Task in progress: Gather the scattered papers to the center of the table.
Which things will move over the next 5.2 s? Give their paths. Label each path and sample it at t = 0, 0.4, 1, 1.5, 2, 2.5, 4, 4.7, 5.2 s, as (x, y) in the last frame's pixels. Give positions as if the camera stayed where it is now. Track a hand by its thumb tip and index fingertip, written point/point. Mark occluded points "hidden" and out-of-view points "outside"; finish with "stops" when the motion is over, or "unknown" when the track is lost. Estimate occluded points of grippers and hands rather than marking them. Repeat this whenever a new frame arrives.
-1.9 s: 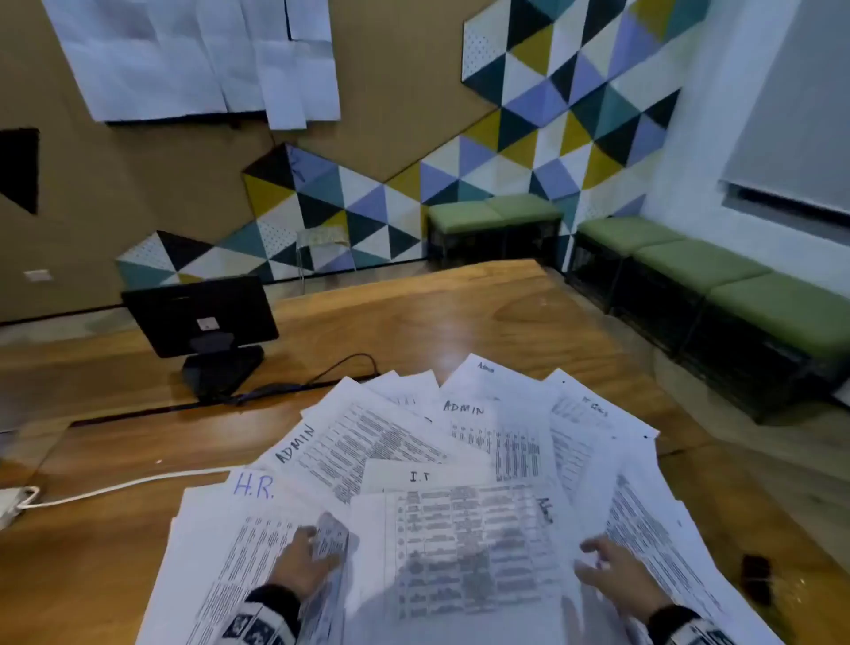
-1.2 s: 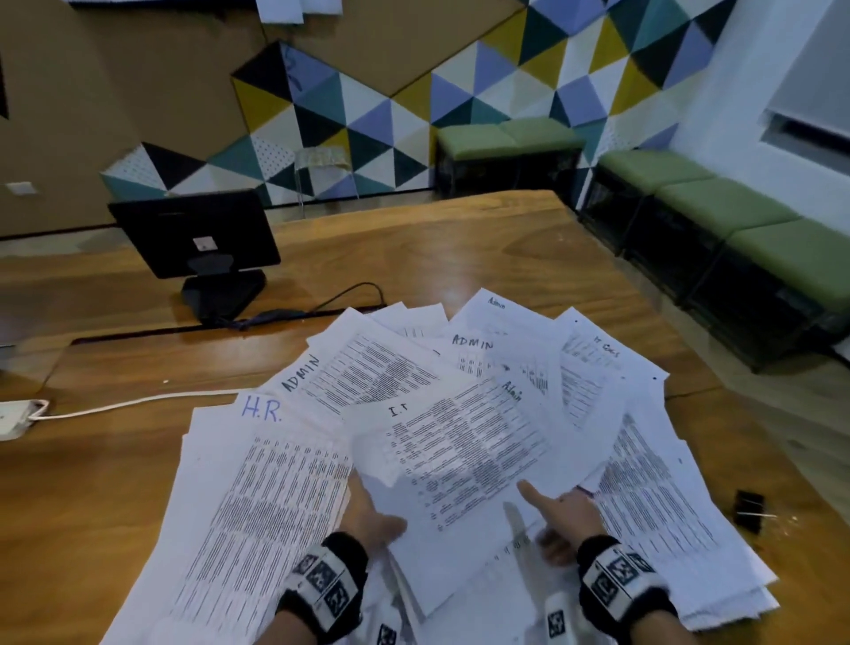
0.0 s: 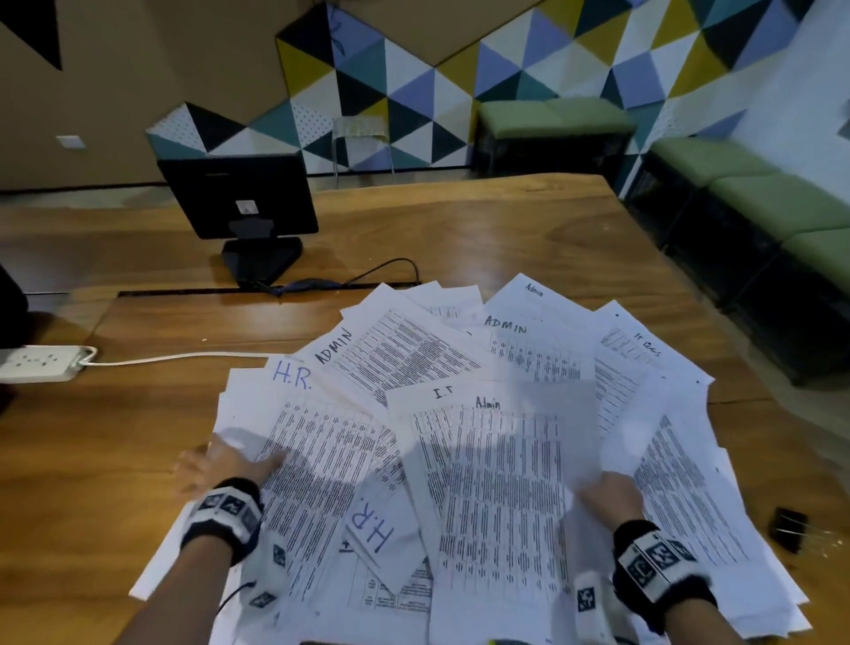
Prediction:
bunch of printed white papers: (491, 499) (435, 498) (395, 462) (379, 451) (383, 443) (391, 443) (377, 458) (330, 414) (217, 323)
left hand: (290, 456)/(213, 436) (264, 471)/(239, 467) (301, 436)/(292, 442) (325, 453)/(306, 432) (305, 441)/(288, 424) (337, 441)/(293, 429) (338, 444)/(299, 441) (278, 418)/(260, 425) (156, 350)/(145, 368)
right hand: (577, 479)/(580, 499) (520, 509)/(550, 481) (471, 444)/(471, 431) (522, 386)/(552, 373) (509, 413)/(526, 401) (537, 447)/(530, 444) (503, 445)/(498, 448) (583, 441)/(633, 405) (587, 432)/(618, 415)

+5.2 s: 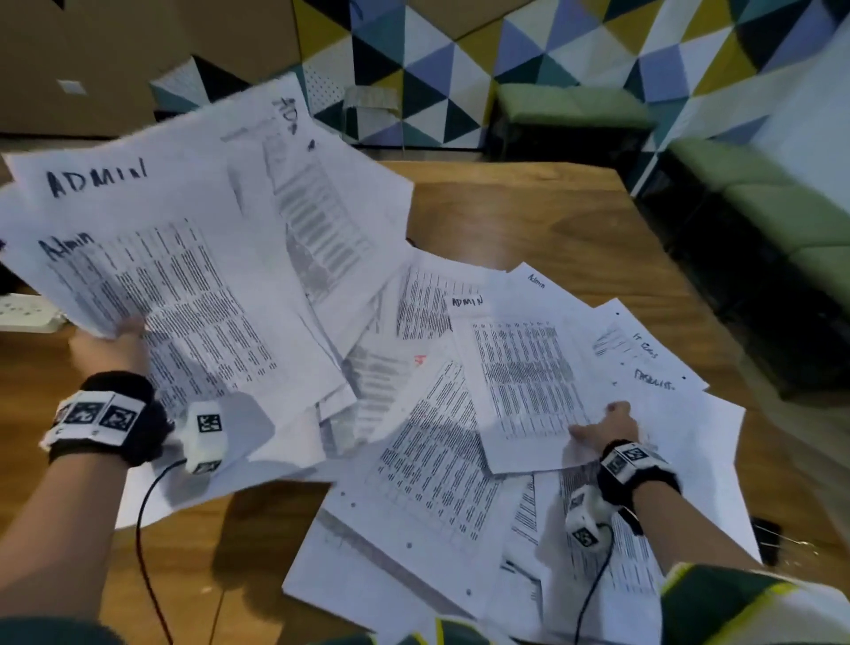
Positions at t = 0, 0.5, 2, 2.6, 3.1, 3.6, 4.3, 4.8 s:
bunch of printed white papers: (206, 286) (246, 222) (417, 386) (411, 412) (413, 413) (432, 429) (432, 408) (450, 420)
left hand: (140, 309)/(129, 326) (191, 257)/(178, 269) (331, 391)/(308, 405) (329, 421)/(305, 436) (325, 410)/(288, 420) (352, 418)/(321, 433) (347, 371)/(316, 388) (395, 402)/(369, 388)
right hand: (573, 427)/(605, 413) (513, 514)/(513, 497) (482, 470)/(475, 465) (526, 436)/(526, 444) (552, 451)/(566, 429) (551, 434)/(569, 426) (542, 445)/(552, 430) (578, 387)/(560, 391)

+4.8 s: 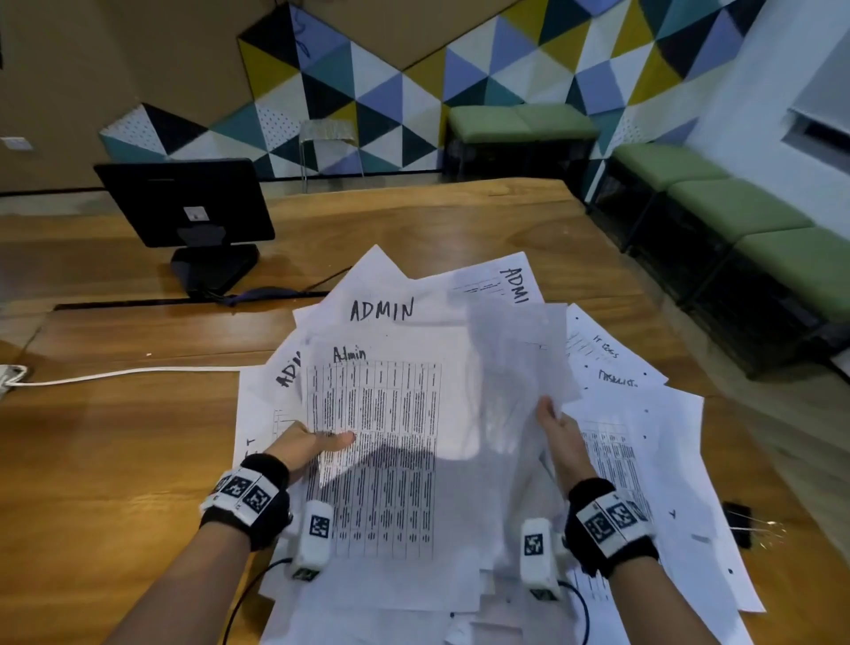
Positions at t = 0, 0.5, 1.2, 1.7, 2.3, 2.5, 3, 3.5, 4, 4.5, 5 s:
bunch of printed white papers: (418, 446) (422, 462) (445, 469) (445, 485) (442, 494) (452, 499) (452, 494) (453, 498) (450, 496) (439, 458) (431, 474)
left hand: (358, 434)/(336, 421) (382, 441)/(360, 443) (347, 392)/(345, 397) (338, 342)/(347, 325) (316, 358)/(312, 362) (299, 423)/(302, 420) (329, 569)/(334, 549) (361, 546)/(365, 513) (390, 397)/(371, 412) (371, 413)/(359, 409) (402, 423)/(390, 414)
right hand: (539, 396)/(524, 402) (476, 457)/(508, 419) (528, 507)/(527, 480) (546, 504)/(540, 476) (527, 503)/(533, 481) (546, 510)/(552, 492) (555, 512)/(563, 497) (554, 513)/(558, 497) (537, 504)/(534, 490) (519, 470)/(520, 452) (498, 476)/(493, 450)

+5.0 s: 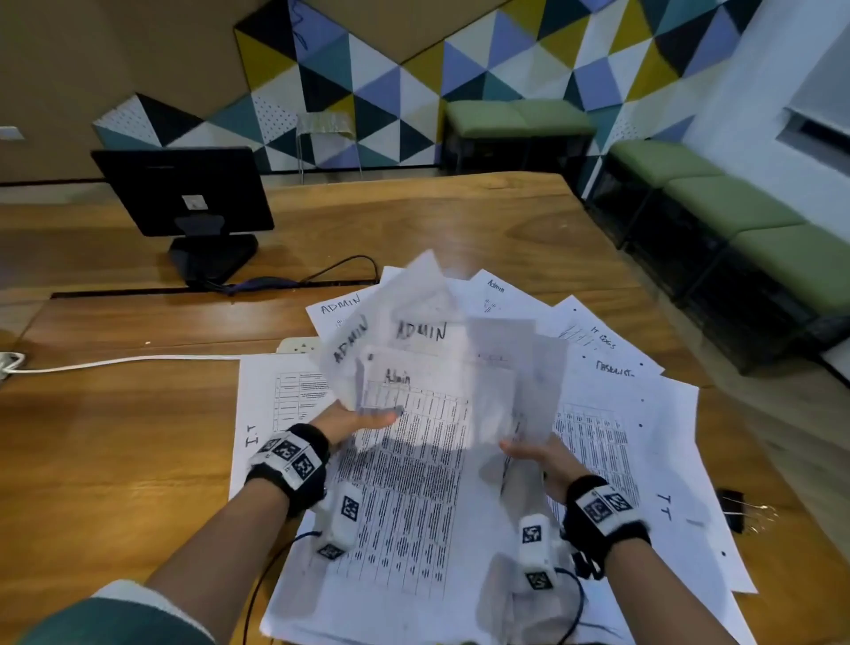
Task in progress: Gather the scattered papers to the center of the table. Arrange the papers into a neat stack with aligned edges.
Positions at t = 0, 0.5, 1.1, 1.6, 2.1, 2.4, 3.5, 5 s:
bunch of printed white papers: (432, 459) (433, 426) (445, 335) (426, 330) (441, 337) (446, 292) (465, 342) (456, 346)
left hand: (404, 407)/(391, 401) (395, 372)/(364, 370) (371, 268)/(333, 246) (262, 186)/(291, 202) (334, 328)/(268, 264) (376, 277)/(330, 243) (415, 231)/(409, 237) (399, 293)/(380, 275)
right hand: (498, 460)/(492, 436) (525, 422)/(515, 390) (547, 330)/(573, 303) (530, 354)/(538, 319) (524, 342)/(532, 320) (535, 297)/(545, 276) (500, 325)/(521, 303) (497, 345)/(532, 307)

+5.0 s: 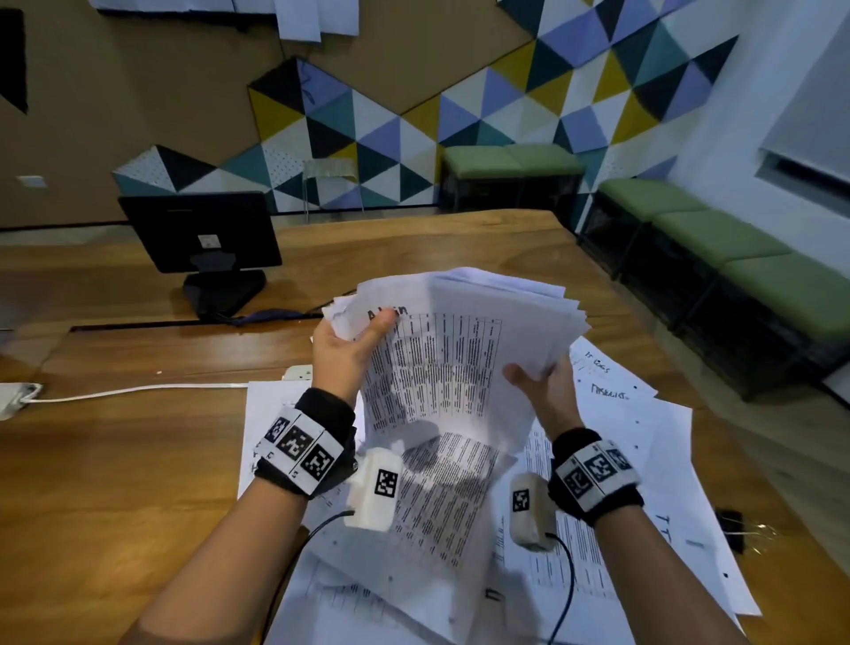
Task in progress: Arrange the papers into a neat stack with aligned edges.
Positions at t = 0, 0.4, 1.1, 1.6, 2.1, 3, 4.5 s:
bunch of printed white papers: (452, 366) (449, 353) (565, 516) (514, 507) (473, 525) (495, 514) (482, 505)
left hand: (398, 317)/(381, 301) (414, 348)/(397, 320) (400, 470)/(352, 422) (375, 479)/(347, 461) (417, 506)/(393, 486) (370, 458)/(365, 462) (360, 428)/(359, 418)
right hand: (489, 363)/(522, 330) (483, 373)/(496, 359) (616, 499)/(642, 514) (587, 499)/(604, 507) (528, 500)/(545, 512) (568, 486)/(583, 456) (546, 468)/(545, 457)

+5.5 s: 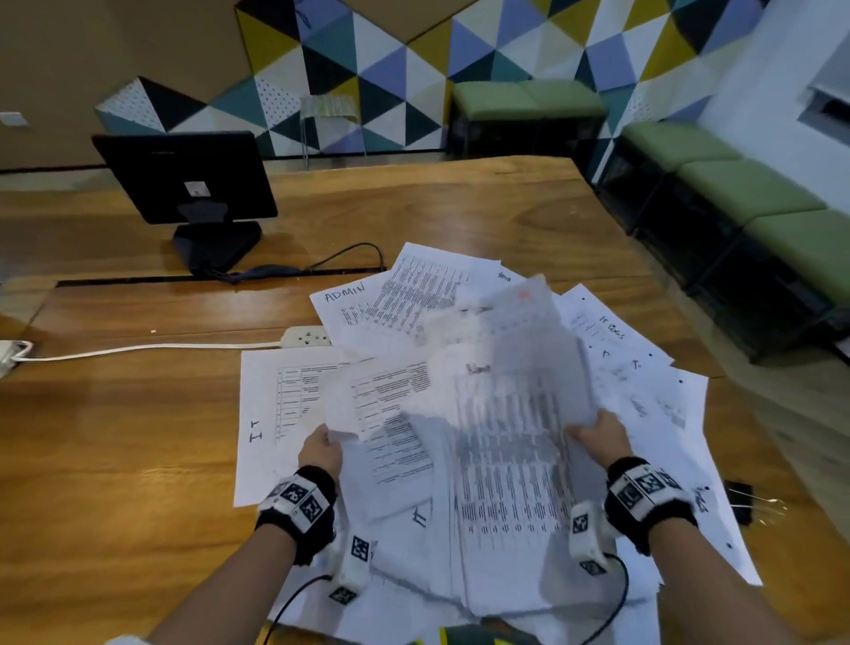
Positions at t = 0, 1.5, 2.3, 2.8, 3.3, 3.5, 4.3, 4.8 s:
bunch of printed white papers: (491, 459) (524, 462) (499, 462) (457, 483) (443, 491) (442, 485) (438, 476) (438, 471)
left hand: (337, 445)/(339, 440) (356, 447)/(348, 417) (356, 464)/(343, 446) (374, 435)/(369, 429) (411, 421)/(372, 426) (395, 447)/(359, 444) (386, 446)/(363, 432) (388, 435)/(367, 439)
right hand: (570, 429)/(581, 420) (602, 460)/(627, 473) (584, 462)/(607, 465) (521, 461)/(527, 442) (494, 455)/(498, 445) (507, 404)/(497, 431) (521, 363)/(515, 375) (547, 416)/(563, 412)

